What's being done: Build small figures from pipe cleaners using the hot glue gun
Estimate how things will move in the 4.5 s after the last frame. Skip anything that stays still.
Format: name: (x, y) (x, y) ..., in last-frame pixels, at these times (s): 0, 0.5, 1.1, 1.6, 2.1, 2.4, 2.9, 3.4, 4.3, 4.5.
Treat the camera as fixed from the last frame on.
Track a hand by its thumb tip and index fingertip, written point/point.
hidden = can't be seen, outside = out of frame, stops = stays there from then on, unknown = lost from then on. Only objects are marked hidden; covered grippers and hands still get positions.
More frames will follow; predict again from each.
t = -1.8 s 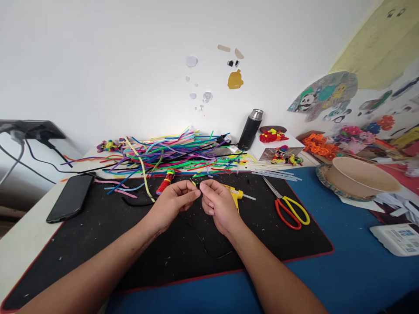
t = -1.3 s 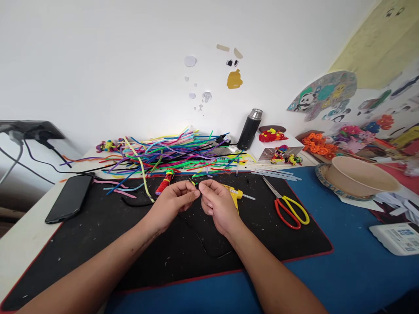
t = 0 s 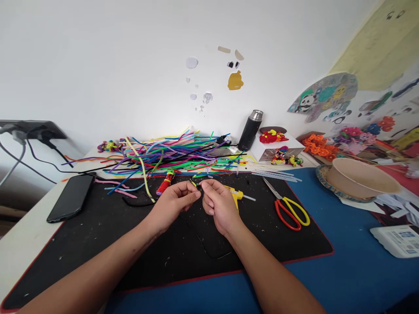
left hand: (204, 192)/(196, 198) (204, 195)/(198, 198) (199, 186)/(193, 192) (199, 188)/(194, 192) (195, 189)/(193, 190) (194, 189)/(192, 192) (193, 191)/(193, 193) (197, 193)/(200, 190) (191, 179)/(184, 190) (195, 185)/(189, 193)
right hand: (203, 182)/(202, 187) (202, 183)/(203, 189) (203, 182)/(203, 188) (198, 186)/(200, 190) (196, 189)/(199, 191) (195, 189)/(199, 191) (195, 189)/(199, 192) (200, 186)/(203, 189) (198, 192)/(199, 195) (197, 194)/(197, 196)

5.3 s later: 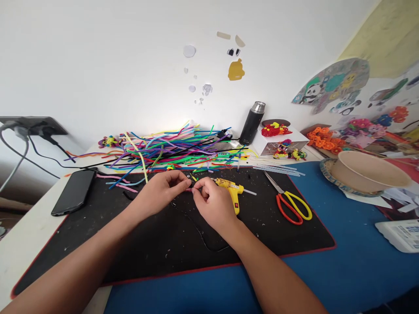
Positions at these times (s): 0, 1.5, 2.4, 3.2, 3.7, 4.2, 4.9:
yellow hot glue gun: (232, 189) (232, 189) (232, 189) (221, 182) (220, 182) (206, 173) (173, 151)
small black pipe cleaner piece: (192, 185) (191, 183) (192, 183) (223, 162) (223, 165) (214, 170) (214, 175)
left hand: (192, 181)/(188, 189) (190, 179)/(186, 187) (192, 178)/(187, 187) (218, 196)/(215, 197) (235, 202)/(236, 199) (221, 201)/(223, 196) (180, 163)/(182, 165)
right hand: (196, 190)/(196, 191) (195, 187)/(194, 189) (195, 188)/(195, 192) (226, 167)/(225, 170) (228, 170)/(226, 172) (220, 176)/(218, 177) (218, 181)/(216, 183)

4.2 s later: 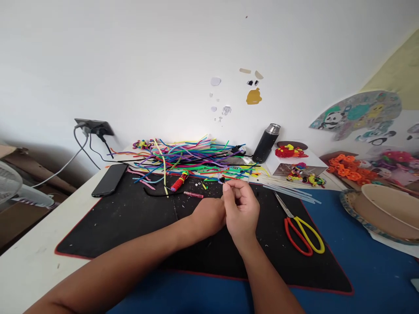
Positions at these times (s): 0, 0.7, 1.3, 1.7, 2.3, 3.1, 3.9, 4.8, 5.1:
yellow hot glue gun: (216, 182) (191, 159) (190, 168) (197, 175) (178, 168) (162, 158) (153, 168) (163, 168) (164, 176)
small black pipe cleaner piece: (223, 180) (220, 183) (223, 175) (228, 173) (219, 180) (214, 180) (188, 180) (195, 179) (209, 197)
left hand: (227, 212)/(229, 208) (194, 169)/(196, 171) (195, 172)/(199, 172) (197, 172)/(208, 186) (185, 173)/(182, 189) (175, 170)/(166, 178) (161, 177)/(153, 190) (173, 183)/(168, 186) (175, 191)/(172, 195)
right hand: (226, 186)/(225, 187) (224, 190)/(223, 191) (225, 183)/(223, 188) (227, 180)/(226, 186) (220, 184)/(218, 190) (218, 186)/(216, 191) (205, 193)/(206, 199) (213, 199)/(214, 206) (227, 213)/(226, 216)

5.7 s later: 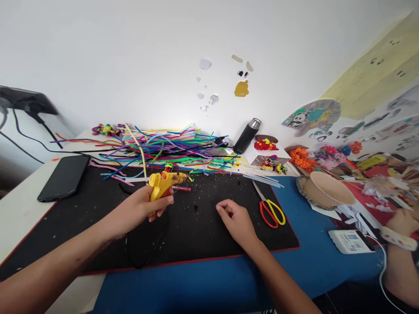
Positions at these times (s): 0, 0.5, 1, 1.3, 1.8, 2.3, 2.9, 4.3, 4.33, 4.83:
yellow hot glue gun: (163, 182) (187, 205) (200, 201) (208, 198) (211, 201) (206, 202) (195, 197) (185, 198) stops
red pipe cleaner figure with green and yellow trim: (168, 169) (168, 169) (168, 169) (168, 169) (168, 174) (160, 170) (157, 181) stops
left hand: (178, 198)/(173, 197) (195, 223)/(196, 213) (186, 240)/(196, 212) (158, 171)/(156, 176) (169, 179)/(161, 183) (167, 176)/(165, 178) (168, 192)/(166, 193) stops
right hand: (218, 206)/(216, 210) (191, 229)/(188, 208) unknown

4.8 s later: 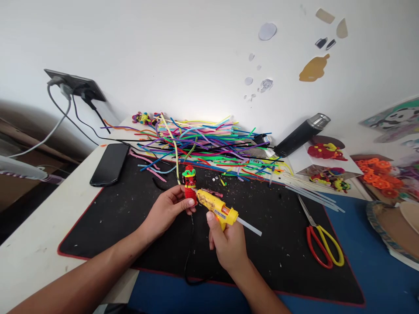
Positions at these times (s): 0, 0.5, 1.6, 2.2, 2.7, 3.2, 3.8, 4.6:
yellow hot glue gun: (219, 209) (218, 209) (218, 208) (218, 208) (219, 208) (219, 208) (235, 208) (260, 209)
red pipe cleaner figure with green and yellow trim: (190, 186) (191, 186) (191, 186) (191, 186) (190, 185) (190, 186) (181, 180) (187, 185)
left hand: (199, 200)/(195, 198) (199, 201)/(195, 199) (199, 201)/(195, 199) (199, 201)/(195, 199) (199, 201)/(195, 199) (198, 200)/(195, 198) (190, 192)/(189, 191) (194, 194)/(193, 195)
right hand: (207, 213)/(204, 230) (207, 213)/(202, 219) (206, 213)/(200, 221) (206, 213)/(201, 223) (208, 212)/(201, 220) (207, 213)/(202, 222) (226, 210)/(219, 219) (258, 207)/(248, 211)

